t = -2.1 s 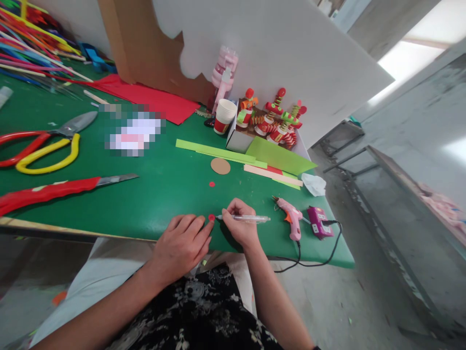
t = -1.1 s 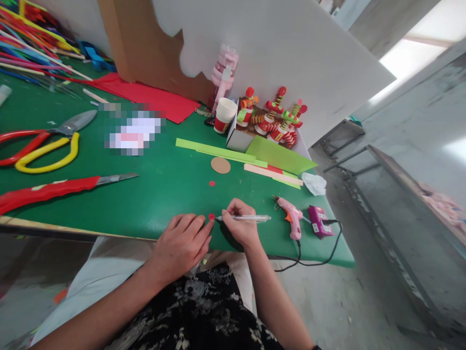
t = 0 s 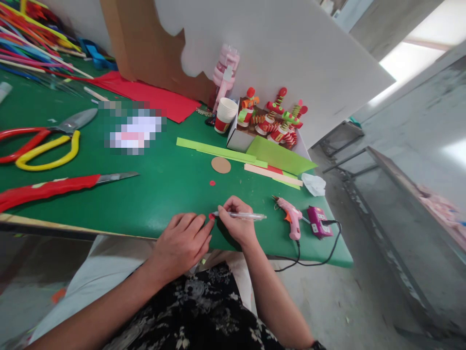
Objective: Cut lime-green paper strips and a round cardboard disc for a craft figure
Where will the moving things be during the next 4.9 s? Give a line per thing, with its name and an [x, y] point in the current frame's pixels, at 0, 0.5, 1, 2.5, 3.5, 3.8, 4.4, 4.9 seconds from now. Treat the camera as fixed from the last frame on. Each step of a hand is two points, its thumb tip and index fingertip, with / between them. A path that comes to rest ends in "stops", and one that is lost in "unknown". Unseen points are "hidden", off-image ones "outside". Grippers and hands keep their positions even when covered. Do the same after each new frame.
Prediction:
clear white pen: [240, 215] [239, 215] [240, 215] [240, 216] [240, 216] [246, 214] [244, 222] [249, 224]
left hand: [209, 233]/[214, 220] [210, 233]/[214, 220] [210, 233]/[213, 220] [209, 233]/[213, 219] [209, 234]/[213, 219] [208, 235]/[214, 223] [215, 250]/[217, 242] [209, 249]/[210, 239]
right hand: [219, 207]/[225, 215] [219, 207]/[224, 214] [218, 207]/[224, 215] [218, 209]/[224, 216] [218, 210]/[224, 217] [223, 205]/[229, 213] [223, 205]/[217, 207] [228, 203]/[221, 205]

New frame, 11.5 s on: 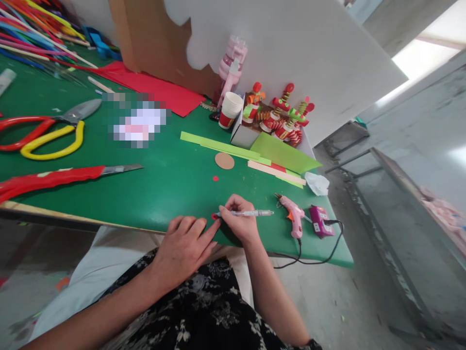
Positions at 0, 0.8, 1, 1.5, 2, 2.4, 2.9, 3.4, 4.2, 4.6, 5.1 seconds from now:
clear white pen: [246, 213] [243, 214] [243, 214] [243, 215] [244, 215] [251, 209] [249, 195] [244, 187] [255, 179] stops
small red paper circle: [215, 217] [215, 217] [215, 217] [215, 217] [215, 217] [215, 217] [215, 217] [215, 217] [211, 213] [211, 213] [211, 207]
left hand: [213, 238]/[219, 221] [212, 237]/[216, 220] [212, 237]/[216, 220] [213, 237]/[216, 220] [213, 237]/[216, 220] [213, 237]/[217, 220] [216, 186]/[225, 166] [219, 149]/[221, 151] [202, 209]/[203, 214] [204, 206]/[204, 210] [210, 205]/[207, 206]
right hand: [219, 206]/[227, 214] [218, 209]/[224, 216] [218, 209]/[225, 216] [218, 210]/[224, 216] [218, 210]/[225, 217] [228, 196]/[235, 201] [241, 172]/[234, 176] [243, 177]/[242, 176] [259, 163]/[253, 167] stops

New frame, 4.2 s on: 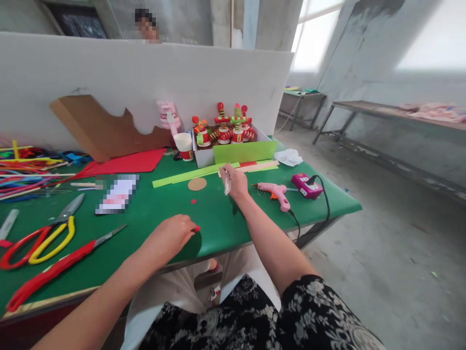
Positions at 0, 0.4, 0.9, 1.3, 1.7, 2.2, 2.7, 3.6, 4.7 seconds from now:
clear white pen: [226, 182] [225, 181] [225, 181] [226, 181] [227, 181] [230, 179] [229, 179] [242, 175] [247, 174]
small red paper circle: [197, 228] [197, 229] [195, 223] [197, 208] [197, 208] [197, 208] [197, 208] [215, 200] [223, 197]
small red paper circle: [193, 201] [193, 201] [193, 201] [193, 201] [193, 201] [195, 200] [194, 201] [212, 196] hidden
left hand: [190, 230]/[194, 234] [189, 226]/[193, 230] [194, 222]/[195, 225] [181, 211]/[184, 213] [188, 209]/[197, 204] [182, 208]/[193, 204] [181, 212]/[196, 205] [190, 207]/[207, 198] [217, 199]/[218, 200]
right hand: [220, 168]/[220, 173] [220, 167]/[219, 172] [219, 167]/[219, 173] [220, 167]/[219, 173] [220, 168]/[219, 174] [223, 166]/[221, 172] [223, 165]/[222, 172] [238, 157]/[236, 166] [247, 154]/[241, 162]

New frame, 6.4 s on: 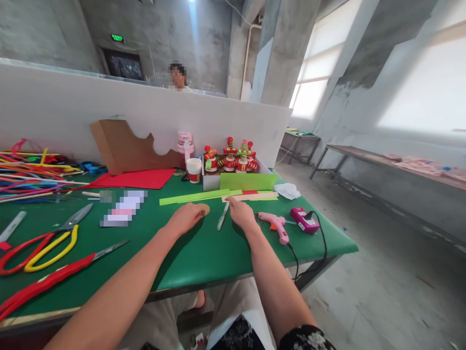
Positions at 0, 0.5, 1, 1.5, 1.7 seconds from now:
clear white pen: [223, 216] [227, 210] [230, 207] stops
left hand: [204, 217]/[201, 214] [201, 219]/[198, 217] [184, 202]/[181, 194] [181, 200]/[174, 203] [189, 202]/[181, 206]
right hand: [229, 206]/[225, 202] [225, 215]/[224, 213] [198, 226]/[197, 220] [201, 212]/[201, 216] [197, 209]/[195, 214]

